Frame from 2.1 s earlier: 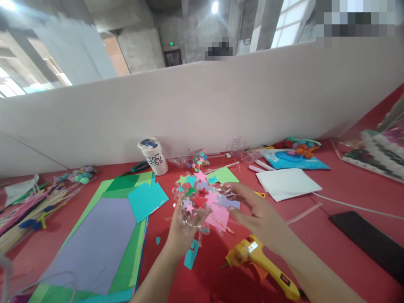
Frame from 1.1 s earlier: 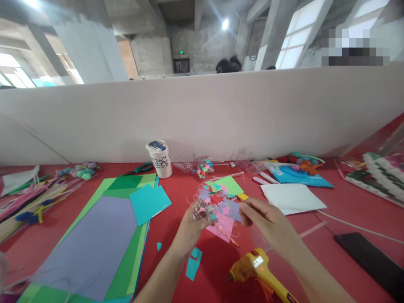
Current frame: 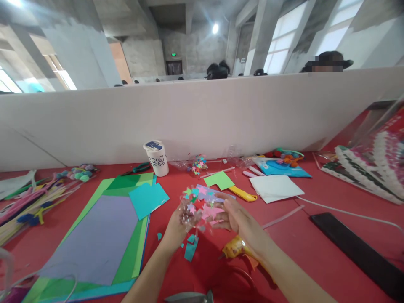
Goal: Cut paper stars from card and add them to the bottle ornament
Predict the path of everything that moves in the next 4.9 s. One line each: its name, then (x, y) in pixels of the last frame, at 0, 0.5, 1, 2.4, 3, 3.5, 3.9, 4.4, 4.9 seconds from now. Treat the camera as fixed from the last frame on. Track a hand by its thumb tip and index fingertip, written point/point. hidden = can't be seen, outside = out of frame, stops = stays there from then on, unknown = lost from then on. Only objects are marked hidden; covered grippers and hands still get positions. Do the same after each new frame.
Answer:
clear plastic bottle ornament with paper stars: (199, 206) (187, 202) (178, 198) stops
yellow hot glue gun: (239, 247) (239, 247) (242, 248) (259, 224) stops
scissors with yellow and red handles: (205, 298) (205, 298) (205, 298) (205, 298) (205, 298) (205, 298) outside (242, 276) (230, 287)
four-sided teal card scrap: (191, 248) (191, 248) (191, 248) (191, 248) (192, 248) (185, 274) stops
jagged teal card scraps: (186, 219) (186, 219) (186, 219) (179, 243) hidden hidden hidden hidden outside
right hand: (224, 197)/(214, 195) (223, 221)/(219, 213) (244, 237)/(238, 237) (181, 239)/(180, 220) (207, 256)/(197, 250) (225, 280)/(214, 281) outside/(215, 289) (255, 276)/(246, 256) (244, 284)/(234, 260)

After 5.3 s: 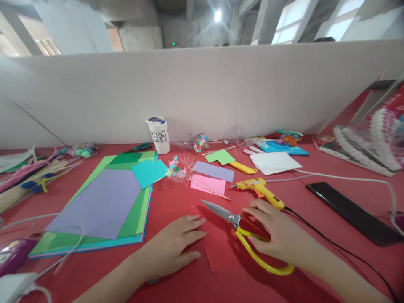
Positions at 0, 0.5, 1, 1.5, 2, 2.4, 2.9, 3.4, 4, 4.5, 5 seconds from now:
scissors with yellow and red handles: (237, 222) (230, 212) stops
pink pencil: (210, 190) (210, 190) (204, 184) (207, 185) (196, 192) (205, 223) (221, 196) (210, 178) (206, 233) (216, 163) (207, 221)
pink card piece: (208, 185) (208, 185) (208, 185) (208, 185) (205, 184) (204, 205) (218, 223) (223, 229) (235, 247) (233, 240) (233, 240)
small purple card strip: (214, 172) (214, 172) (214, 172) (214, 172) (214, 172) (214, 172) (214, 172) (206, 170) (188, 214) (200, 201) (200, 201)
notched light green card piece: (220, 157) (220, 157) (220, 157) (220, 157) (220, 157) (220, 157) (220, 157) (220, 157) (220, 157) (215, 156) (191, 200)
jagged teal card scraps: (153, 280) (145, 256) stops
left hand: (197, 256)/(206, 235) (206, 233)/(210, 233) (209, 239)/(211, 230) (209, 240)/(211, 228) (208, 239)/(210, 229) (212, 258)/(214, 259) (211, 241)/(211, 227) (207, 243)/(211, 233) (207, 249)/(213, 247) (211, 250)/(215, 244) (209, 252)/(212, 250)
right hand: (251, 231)/(241, 213) (234, 198)/(232, 202) (215, 192)/(216, 187) (218, 187)/(216, 187) (203, 197)/(202, 190) (214, 211)/(212, 214) (228, 188)/(219, 186) (219, 180)/(219, 175) (213, 219)/(216, 222) (223, 166)/(224, 161) (215, 203)/(209, 202)

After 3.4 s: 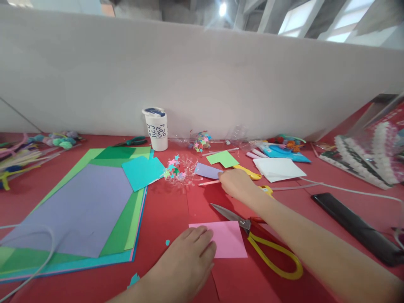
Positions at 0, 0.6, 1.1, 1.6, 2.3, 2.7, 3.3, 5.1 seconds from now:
pink pencil: (213, 182) (210, 251) (219, 165) (212, 236) (247, 216) (309, 218) (244, 265) hidden
pink card piece: (223, 239) (237, 262) (233, 253) (233, 253) (235, 252) (239, 253) (220, 240) (326, 279)
small purple card strip: (208, 172) (191, 228) (207, 211) stops
notched light green card piece: (222, 158) (222, 158) (218, 158) (195, 211) (189, 210) stops
black smartphone: (355, 226) (355, 226) (355, 226) (355, 226) (355, 226) (355, 226) (355, 226) (347, 212)
left hand: (210, 261)/(214, 247) (211, 269)/(217, 265) (214, 270)/(219, 262) (213, 274)/(216, 269) (212, 269)/(220, 260) (206, 262)/(217, 254) (195, 235)/(209, 226) unknown
right hand: (222, 185)/(221, 178) (218, 232)/(221, 235) (226, 168)/(227, 163) (221, 213)/(213, 211) (258, 220)/(252, 211) (264, 203)/(247, 212) (223, 253)/(210, 234) (346, 223)/(350, 212)

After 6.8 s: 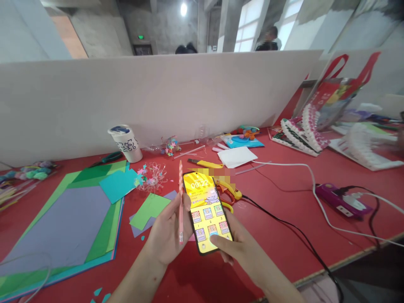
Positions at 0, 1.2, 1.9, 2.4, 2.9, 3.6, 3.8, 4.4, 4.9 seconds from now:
pink pencil: (181, 202) (177, 217) (189, 223) (207, 214) (198, 232) (196, 229) (195, 233) (198, 225) (204, 207)
pink card piece: (192, 237) (192, 237) (192, 237) (192, 237) (182, 230) (184, 228) (183, 233) (188, 230) (184, 229)
black smartphone: (207, 211) (269, 188) (266, 190) stops
left hand: (182, 193)/(186, 210) (182, 212)/(188, 228) (195, 230)/(196, 245) (127, 264)/(141, 253) unknown
right hand: (208, 233)/(206, 215) (282, 179)/(276, 188) (190, 228)/(187, 227) (196, 206)/(205, 211) (190, 225)/(191, 228) (195, 236)/(189, 226) (194, 242)/(184, 229) (195, 231)/(188, 223) (185, 220)/(184, 222)

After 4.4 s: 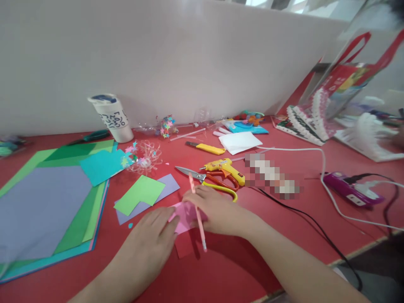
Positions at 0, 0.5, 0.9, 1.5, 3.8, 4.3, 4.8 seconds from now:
pink pencil: (198, 211) (207, 190) (208, 205) (215, 208) (216, 210) (214, 207) (214, 206)
pink card piece: (186, 216) (180, 215) (178, 218) (178, 212) stops
left hand: (170, 231)/(179, 217) (187, 257)/(181, 235) (190, 277)/(183, 240) (183, 254)/(181, 240) (182, 249)/(182, 239) stops
right hand: (194, 218)/(186, 209) (183, 205)/(183, 207) (182, 213)/(178, 214) (185, 213)/(186, 219) (187, 216)/(185, 217) (184, 214)/(181, 219) (188, 214)/(185, 218)

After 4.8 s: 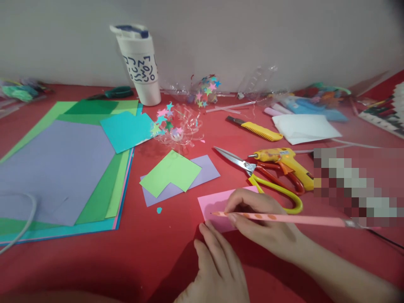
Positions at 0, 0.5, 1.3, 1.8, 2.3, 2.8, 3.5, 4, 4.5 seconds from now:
left hand: (225, 255)/(220, 237) (226, 256)/(219, 237) (228, 257)/(218, 237) (227, 257)/(219, 238) (225, 259)/(220, 239) (218, 258)/(220, 237) (220, 263)/(218, 238) stops
right hand: (234, 214)/(232, 220) (231, 214)/(233, 224) (233, 216)/(233, 225) (229, 212)/(232, 222) (229, 205)/(230, 213) (228, 204)/(230, 214) (234, 209)/(240, 219) (237, 212)/(243, 220) (239, 212)/(243, 221)

